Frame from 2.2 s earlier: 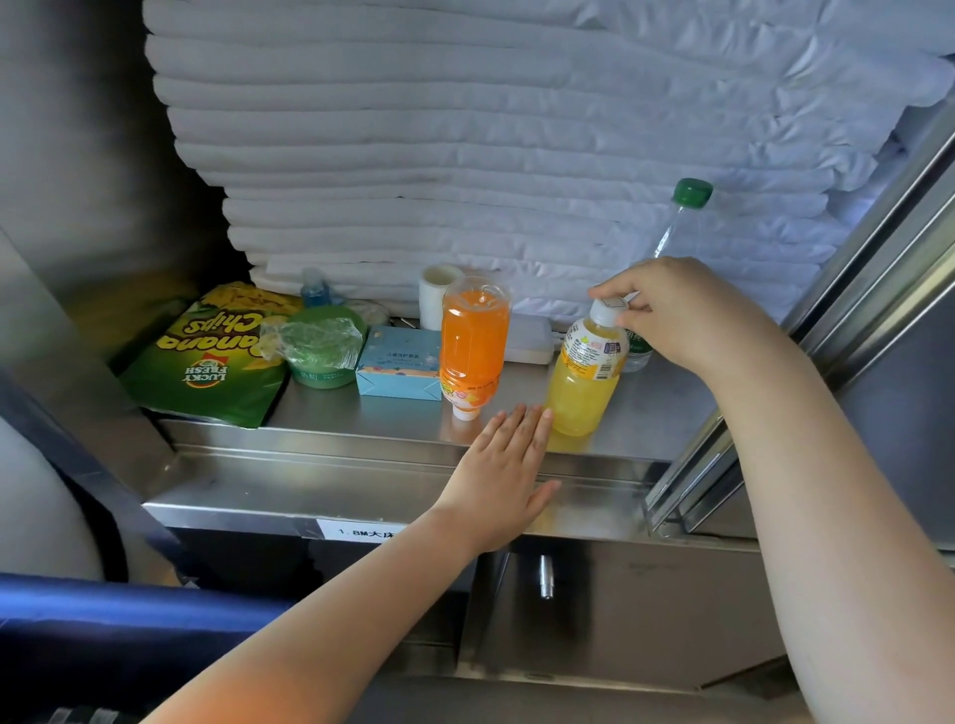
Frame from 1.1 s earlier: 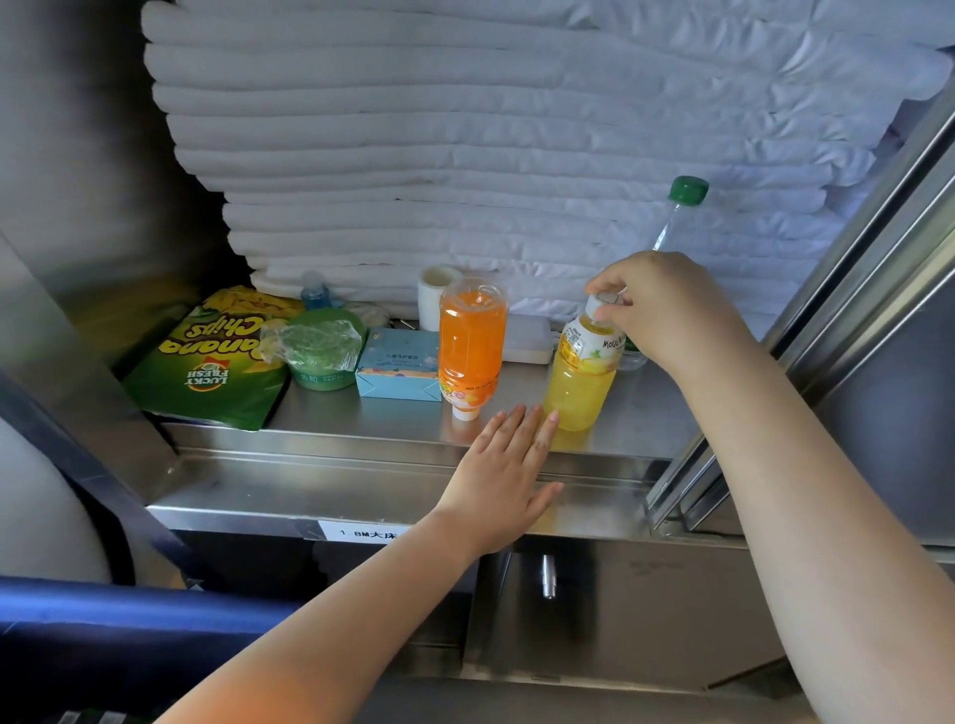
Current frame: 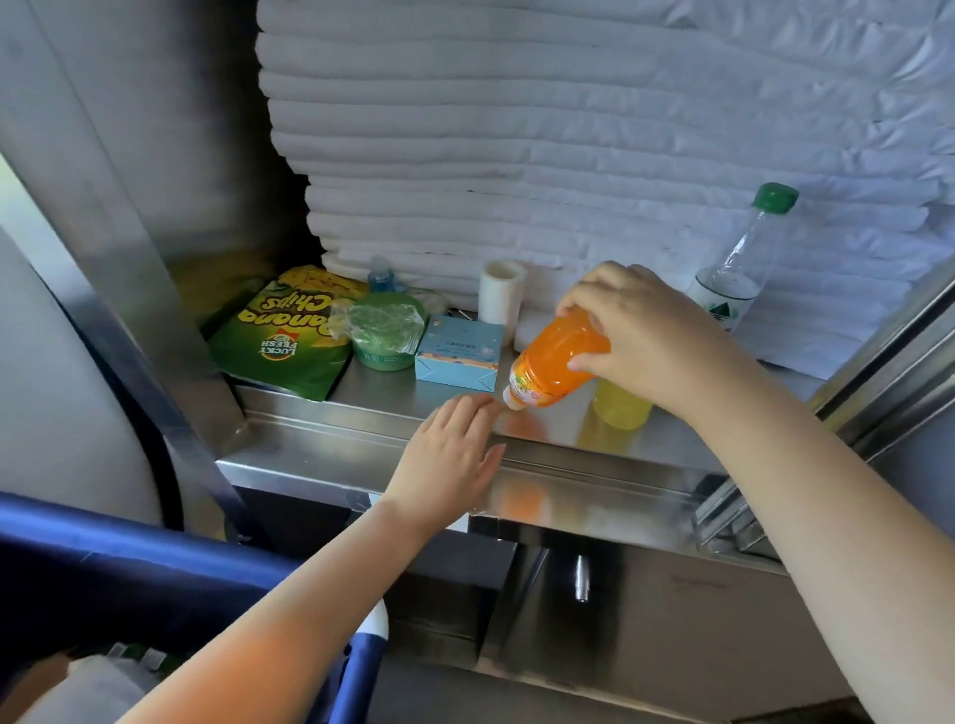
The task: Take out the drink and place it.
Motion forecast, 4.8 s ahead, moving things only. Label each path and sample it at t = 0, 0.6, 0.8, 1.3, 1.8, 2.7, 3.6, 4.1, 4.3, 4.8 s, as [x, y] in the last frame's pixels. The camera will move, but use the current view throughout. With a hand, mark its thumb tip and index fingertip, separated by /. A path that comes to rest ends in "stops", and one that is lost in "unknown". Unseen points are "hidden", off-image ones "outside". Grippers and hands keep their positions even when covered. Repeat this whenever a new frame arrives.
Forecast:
yellow drink bottle: [625, 397] [625, 397] [625, 397] [625, 397] [625, 397] [625, 397] [627, 358] [591, 339] stops
orange drink bottle: [558, 360] [549, 409] [533, 410] [541, 366] [541, 360] [532, 334] stops
left hand: [498, 449]/[496, 410] [490, 429]/[485, 392] [487, 434]/[490, 394] [498, 459]/[508, 400] [519, 474]/[528, 417] [543, 444]/[528, 385] [545, 448]/[526, 388] [541, 449]/[527, 389] [542, 448]/[527, 389] [536, 448]/[523, 401]
right hand: [568, 362]/[556, 311] [573, 444]/[583, 389] [519, 438]/[521, 369] [525, 366]/[548, 310] [569, 294]/[554, 242] [558, 287]/[535, 263] [660, 306]/[636, 283] [606, 288]/[595, 265] [609, 294]/[615, 237] [596, 442]/[623, 404]

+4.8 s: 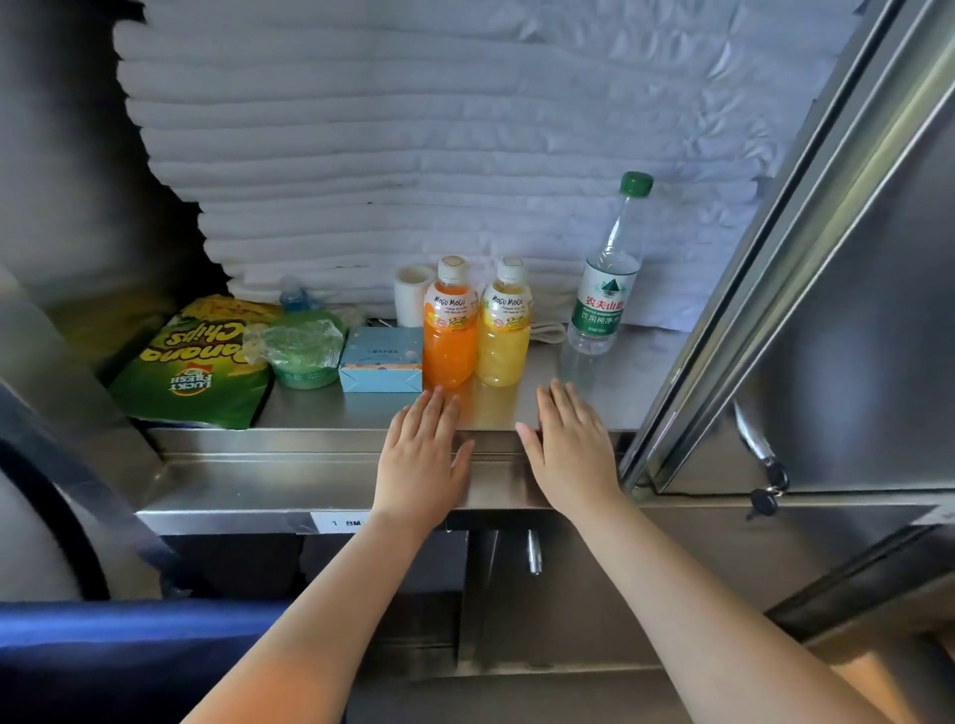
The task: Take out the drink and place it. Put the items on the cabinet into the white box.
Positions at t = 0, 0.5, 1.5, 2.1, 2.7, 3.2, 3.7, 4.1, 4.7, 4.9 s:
left hand: [469, 437]/[451, 395] [523, 542]/[492, 484] outside outside outside outside outside outside unknown
right hand: [520, 420]/[542, 383] [584, 578]/[597, 511] unknown

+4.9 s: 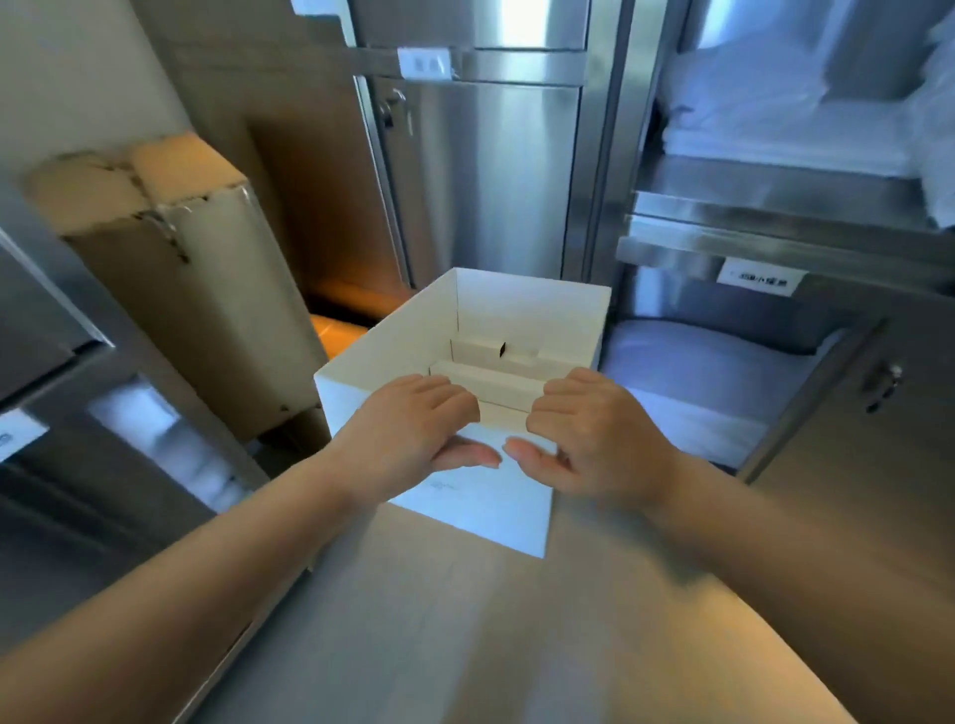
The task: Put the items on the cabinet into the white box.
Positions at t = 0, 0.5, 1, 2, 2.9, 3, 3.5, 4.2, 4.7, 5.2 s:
white cardboard box: [475, 397] [101, 685] hidden hidden hidden hidden hidden hidden hidden hidden
left hand: [502, 441]/[456, 429] outside unknown
right hand: [508, 428]/[552, 443] outside unknown

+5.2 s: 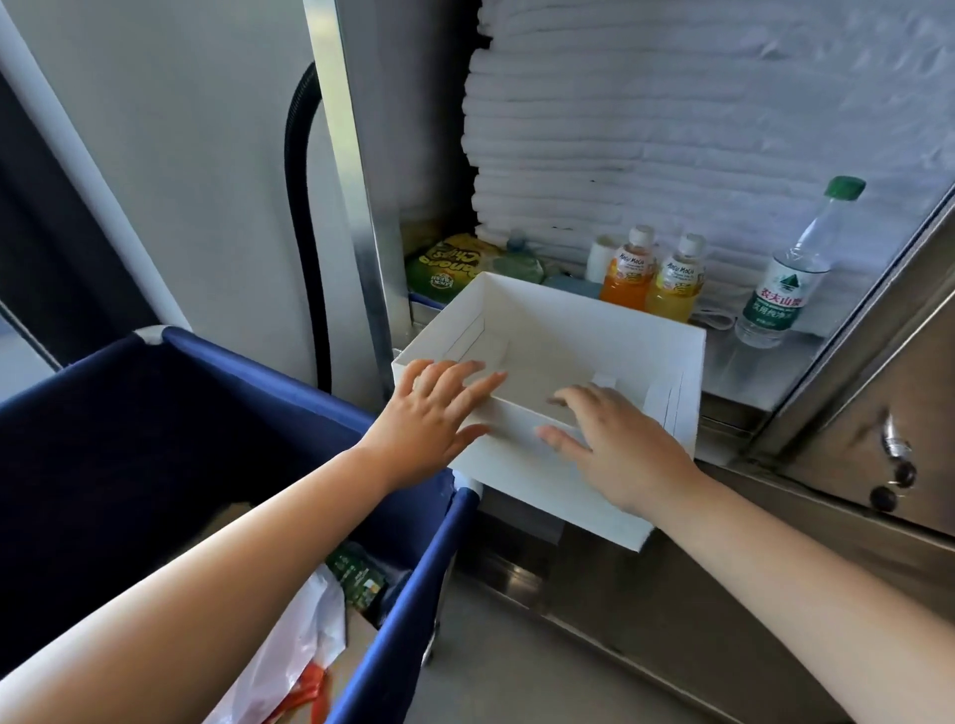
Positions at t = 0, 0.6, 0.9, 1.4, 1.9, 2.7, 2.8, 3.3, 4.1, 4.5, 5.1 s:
green and yellow banana chips bag: [451, 266] [451, 266] [451, 266] [451, 266] [451, 266] [451, 266] [451, 266] [455, 269] [456, 266] [458, 264] [452, 242]
left hand: [487, 423]/[493, 366] [479, 417]/[498, 376] [517, 308]/[529, 267] [516, 311]/[529, 263] [522, 308]/[532, 265] [485, 271]/[463, 246] [483, 272]/[464, 249] [487, 283]/[456, 243] [489, 290]/[464, 238] [489, 291]/[469, 243] [478, 285]/[479, 225]
right hand: [538, 423]/[546, 394] [554, 369]/[580, 301] [568, 376]/[580, 302] [562, 337]/[554, 271] [563, 319]/[544, 273] stops

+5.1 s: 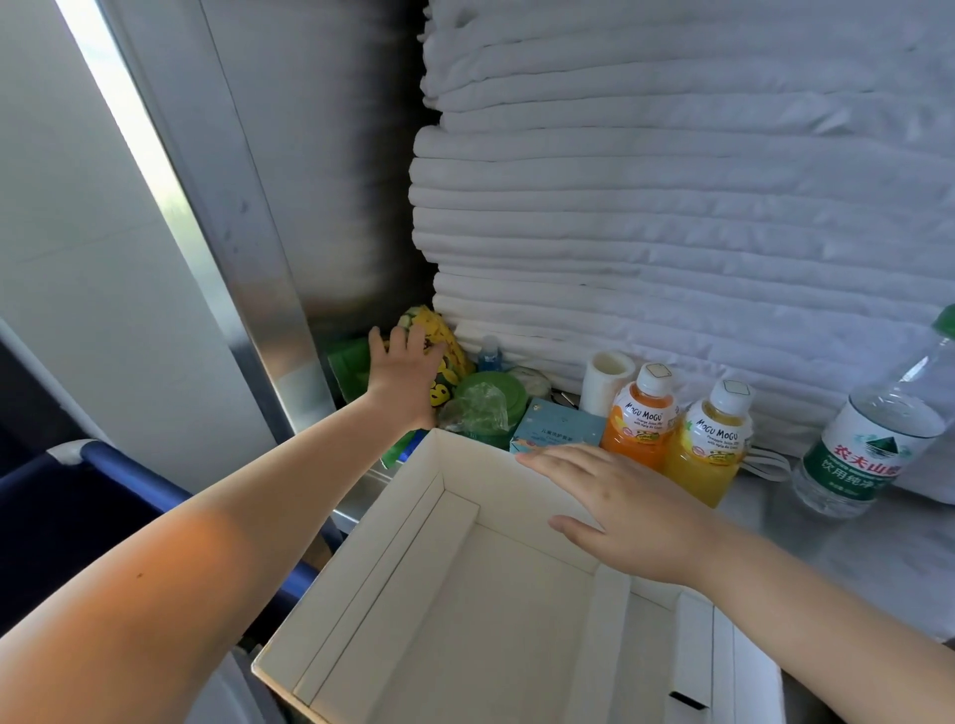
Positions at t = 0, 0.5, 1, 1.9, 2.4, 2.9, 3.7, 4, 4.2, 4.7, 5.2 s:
green and yellow banana chips bag: [403, 367] [394, 329] [471, 411] [461, 609] [458, 607] [492, 662] [488, 670] [482, 667] stops
left hand: [441, 417]/[441, 337] [432, 383]/[437, 292] [536, 466]/[494, 333] [525, 675]/[507, 521] [510, 697]/[502, 556] [479, 714]/[472, 589] outside/[446, 662] [445, 711]/[440, 653] [415, 689]/[423, 665] [399, 668]/[441, 645] [407, 661]/[406, 662]
right hand: [542, 514]/[512, 447] [544, 513]/[512, 446] [614, 436]/[598, 365] [566, 604]/[467, 486] [557, 605]/[457, 495] [566, 619]/[466, 551] [544, 588]/[471, 571] [533, 592]/[475, 571] [534, 593]/[474, 571] [534, 602]/[481, 577] [534, 612]/[481, 577]

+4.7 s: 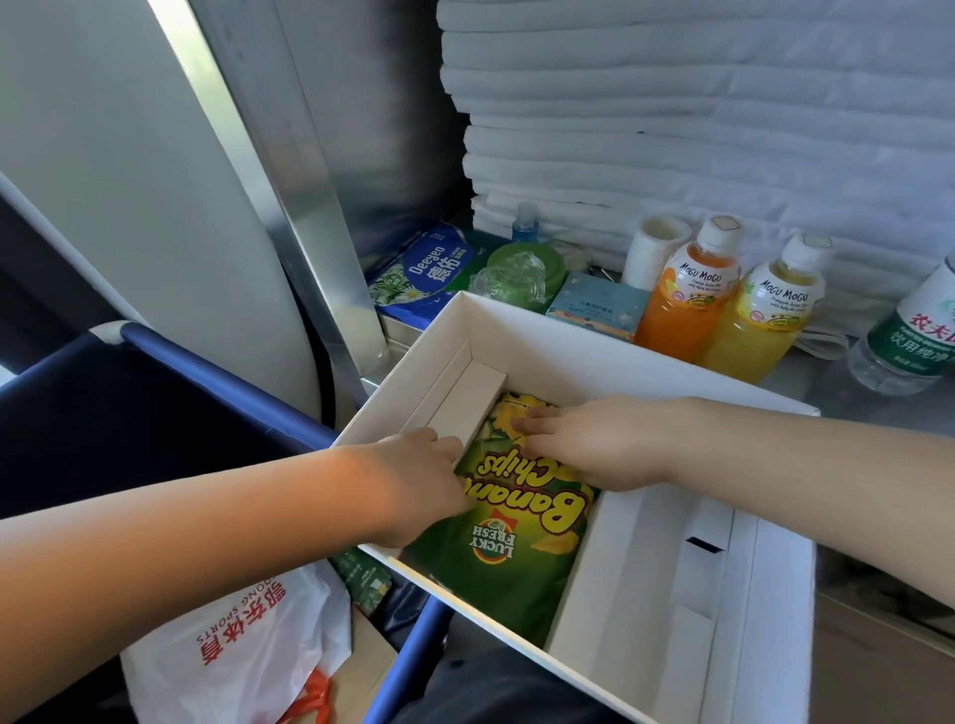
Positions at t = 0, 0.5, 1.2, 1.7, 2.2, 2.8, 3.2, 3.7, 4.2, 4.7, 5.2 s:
left hand: [436, 510]/[475, 495] [443, 506]/[442, 507] unknown
right hand: [565, 463]/[512, 440] [564, 471]/[513, 441] [554, 482]/[510, 437] [545, 492]/[510, 438] [535, 482]/[496, 437] [431, 536]/[398, 537] [441, 547]/[405, 532] [456, 564]/[409, 554] [567, 456]/[507, 410] [535, 388]/[512, 351] [598, 348]/[542, 307]

